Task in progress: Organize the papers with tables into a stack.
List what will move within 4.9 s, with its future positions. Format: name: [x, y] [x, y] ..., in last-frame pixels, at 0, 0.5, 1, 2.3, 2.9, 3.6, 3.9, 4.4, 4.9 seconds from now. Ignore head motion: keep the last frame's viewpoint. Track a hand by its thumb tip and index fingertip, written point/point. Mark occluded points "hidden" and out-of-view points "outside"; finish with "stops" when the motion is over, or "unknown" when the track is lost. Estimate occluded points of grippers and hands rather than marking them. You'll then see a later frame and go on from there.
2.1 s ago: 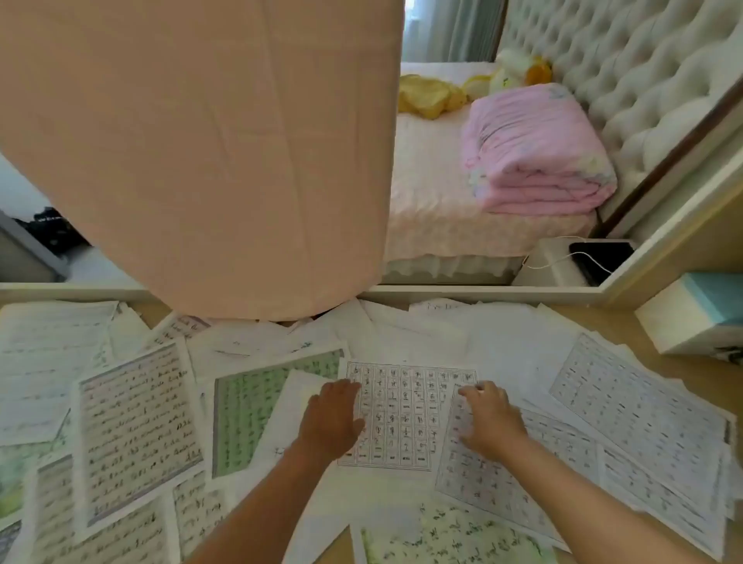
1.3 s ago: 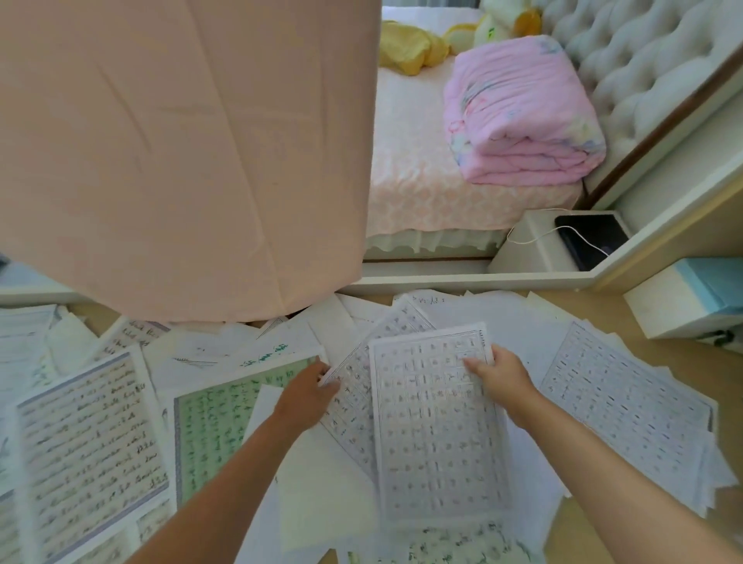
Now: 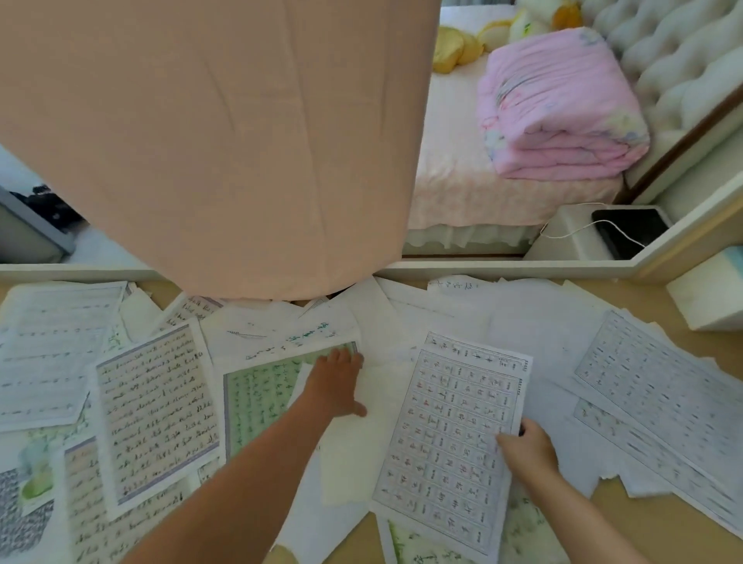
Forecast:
table sheet with red marks: [449, 448] [373, 447] [273, 453] [372, 430] [194, 499] [122, 511] [172, 507] [233, 482] [293, 486]
table sheet with character grid: [478, 352] [436, 353] [368, 333] [425, 338] [292, 350] [247, 351] [282, 357] [310, 347] [332, 344]
cream blank sheet: [362, 442] [339, 376] [305, 335] [365, 336] hidden hidden hidden hidden hidden
green calligraphy sheet: [265, 401] [265, 401] [265, 401] [294, 421] hidden hidden hidden hidden hidden
plain white sheet: hidden hidden hidden hidden hidden [339, 402] [368, 411] [379, 419] [400, 380]
left hand: [366, 410]/[356, 360] [308, 421]/[317, 404] [291, 423]/[295, 391] [284, 374]/[281, 378] [257, 433]/[259, 421] [206, 436]/[210, 427] [238, 434]/[242, 418] [266, 435]/[271, 414] [298, 435]/[305, 412]
right hand: [502, 435]/[497, 421] [458, 430]/[450, 424] [380, 426]/[407, 401] [438, 435]/[444, 413] [334, 421]/[323, 407] [360, 396]/[373, 389] [387, 433]/[404, 426] [389, 457]/[391, 461] [402, 416]/[409, 415]

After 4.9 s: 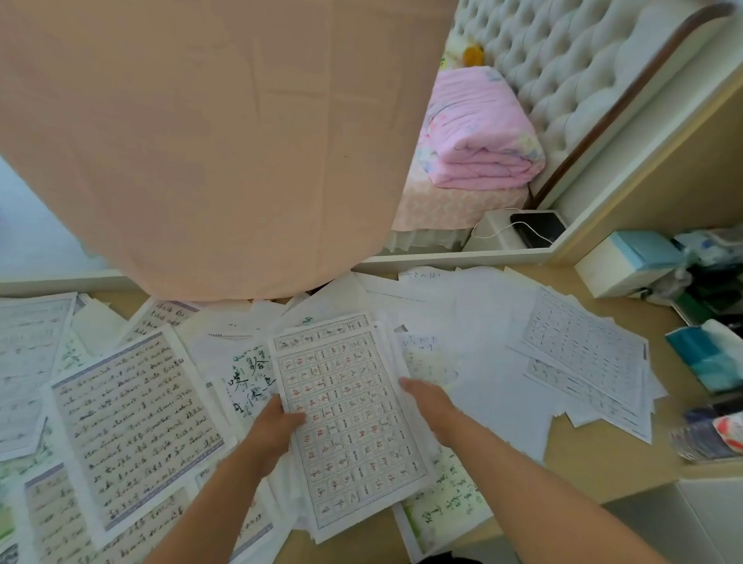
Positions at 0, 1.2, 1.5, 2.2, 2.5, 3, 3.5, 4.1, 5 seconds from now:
table sheet with red marks: [352, 430] [613, 333] [613, 333] [613, 333] [613, 333] hidden hidden hidden hidden
table sheet with character grid: [323, 334] [440, 306] [440, 306] hidden hidden hidden hidden hidden hidden
table sheet with black characters: [583, 343] [607, 335] [597, 336] [557, 353] [534, 370] [473, 367] hidden hidden hidden
table sheet with long strokes: hidden [561, 373] [561, 373] [561, 373] [601, 371] [579, 382] [484, 353] [451, 394] [431, 417]
left hand: [306, 419]/[310, 398] [528, 342]/[501, 317] [537, 330]/[521, 321] [497, 316]/[459, 305] [487, 349]/[487, 343] [422, 343]/[413, 339] [454, 333]/[447, 339] [424, 375]/[395, 360] [320, 375]/[314, 377]
right hand: [401, 386]/[403, 387] [567, 362]/[560, 338] [567, 369]/[551, 350] [562, 339]/[559, 330] [559, 341]/[551, 327] [564, 331]/[568, 333] [511, 310]/[501, 301] [476, 367]/[480, 350] [448, 369]/[435, 359]

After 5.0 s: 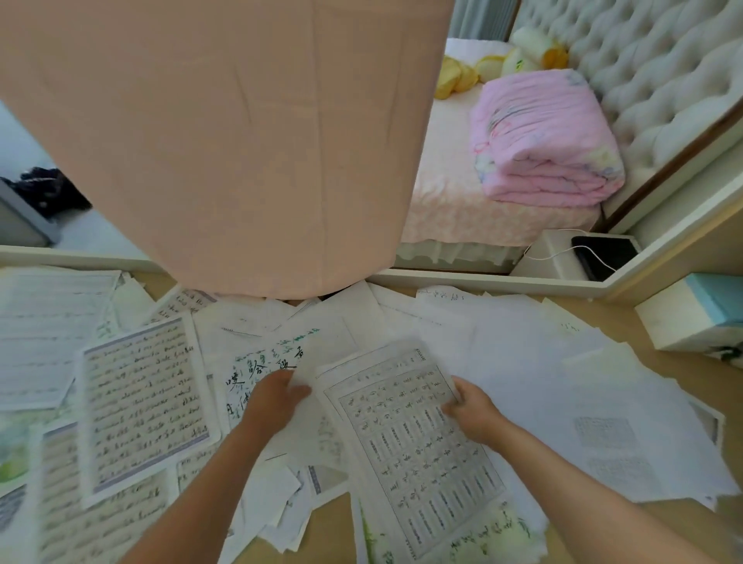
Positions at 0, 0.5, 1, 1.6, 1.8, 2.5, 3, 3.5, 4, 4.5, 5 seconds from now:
table sheet with long strokes: [418, 454] [348, 408] [354, 391] [387, 372] [402, 379] [432, 480] [438, 418] [452, 396] [446, 388] [436, 393] [452, 388]
left hand: [307, 386]/[303, 386] [275, 371]/[261, 384] [247, 335]/[272, 342] [331, 332]/[329, 317] [357, 334]/[358, 323] [403, 445]/[379, 430] [400, 393]/[397, 363] [429, 373]/[396, 336] [415, 380]/[385, 349] [437, 357]/[435, 368] [378, 367]/[370, 360]
right hand: [445, 404]/[433, 390] [379, 365]/[373, 366] [383, 347]/[378, 329] [432, 357]/[432, 338] [449, 367]/[451, 345] [487, 450]/[479, 428] [496, 400]/[494, 381] [497, 376]/[523, 338] [491, 382]/[500, 358] [497, 348]/[512, 290] [528, 365]/[525, 354]

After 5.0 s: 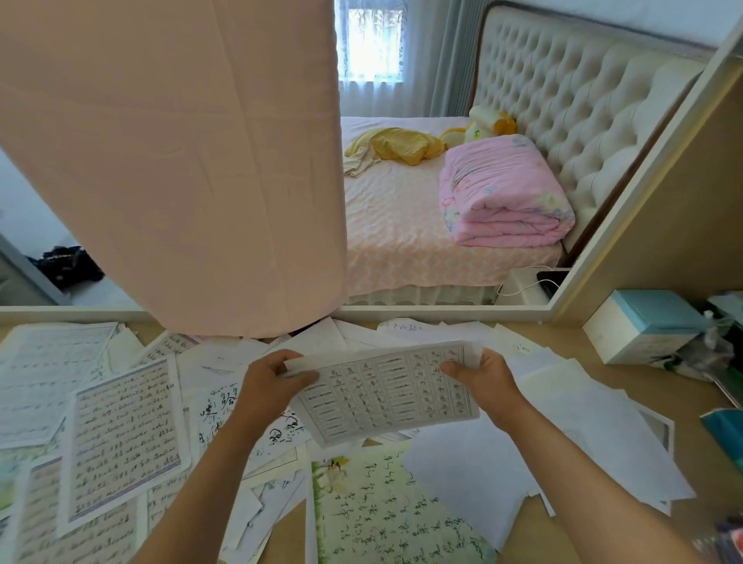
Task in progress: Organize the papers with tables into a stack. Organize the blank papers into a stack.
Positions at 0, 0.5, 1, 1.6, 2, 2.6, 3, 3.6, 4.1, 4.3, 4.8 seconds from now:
table sheet with long strokes: [385, 393] [394, 414] [401, 410] [369, 400] [306, 432] [245, 468] [239, 446] stops
floral calligraphy sheet: [389, 512] [389, 512] [389, 512] [389, 512] [389, 512] [389, 512] [387, 527] [396, 533] [367, 560] outside outside
blank white sheet: [470, 471] [470, 471] [470, 471] [470, 471] [470, 471] [470, 471] [465, 441] [473, 422] [406, 450] [387, 476] [402, 505]
left hand: [315, 374]/[308, 368] [337, 381]/[323, 372] [341, 374]/[340, 370] [331, 368]/[335, 364] [260, 407]/[257, 404] [233, 435]/[220, 399] [346, 472]/[353, 432] [380, 468]/[391, 456] [362, 441]/[363, 459] [350, 475]/[355, 449] [343, 497]/[350, 477]
right hand: [443, 365]/[440, 356] [456, 411]/[455, 399] [462, 400]/[455, 384] [432, 377]/[454, 350] [342, 431]/[345, 411] [302, 461]/[309, 434] [432, 480]/[437, 456] [449, 467]/[449, 441] [375, 504]/[368, 484] [371, 502]/[371, 493] outside

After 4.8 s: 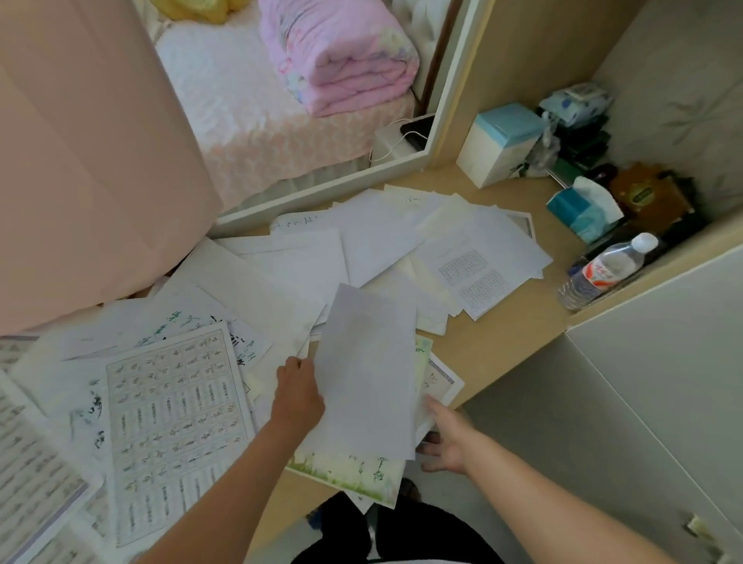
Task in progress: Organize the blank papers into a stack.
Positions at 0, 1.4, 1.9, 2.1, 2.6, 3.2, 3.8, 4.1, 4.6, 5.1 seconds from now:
floral calligraphy sheet: [354, 467] [375, 303] hidden hidden hidden hidden hidden hidden hidden hidden
blank white sheet: [366, 372] [376, 249] [373, 245] [348, 278] [352, 276] [396, 289] [446, 281] [467, 272] [447, 281] [434, 299]
blank white sheet: [371, 236] hidden hidden [382, 231] [377, 217] [450, 263] hidden hidden hidden hidden
white sheet with printed text blocks: [482, 258] [482, 258] [482, 258] [482, 258] [482, 258] [482, 258] [513, 250] [525, 256] hidden hidden
left hand: [312, 394]/[310, 375] [346, 262]/[327, 234] [346, 241]/[332, 228] [318, 273]/[304, 263] [325, 279]/[313, 269] [359, 268]/[363, 267] [427, 249]/[418, 229] [438, 245]/[420, 215] [421, 255]/[405, 252] [396, 282]/[388, 276]
right hand: [417, 400]/[421, 420] [426, 274]/[435, 244] [429, 243]/[415, 230] [420, 235]/[416, 225] [409, 213]/[410, 213] [464, 229]/[464, 234] [477, 255]/[482, 249] [496, 263]/[522, 253] [476, 260]/[472, 233] [449, 252]/[451, 240]

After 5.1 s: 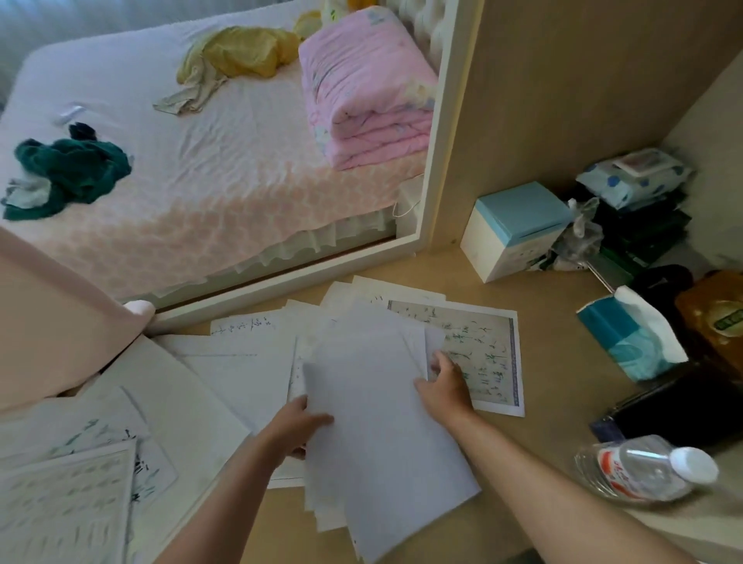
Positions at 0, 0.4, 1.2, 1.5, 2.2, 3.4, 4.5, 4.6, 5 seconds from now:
blank white sheet: [387, 442] [362, 429] [384, 395] [382, 406] [354, 445] [217, 462] [146, 493] [107, 513] [115, 517]
left hand: [331, 421]/[327, 408] [307, 409]/[306, 390] [334, 368]/[319, 358] [337, 378]/[332, 367] [306, 425]/[307, 402] [78, 461]/[120, 447] [65, 443]/[62, 475] [59, 450]/[82, 457] [19, 519]/[3, 512]
right hand: [415, 381]/[425, 359] [402, 362]/[424, 341] [438, 364]/[447, 355] [418, 371]/[418, 362] [377, 389]/[375, 377] [299, 414]/[291, 388] [234, 399]/[238, 330] [162, 431]/[134, 392] [194, 446]/[185, 442]

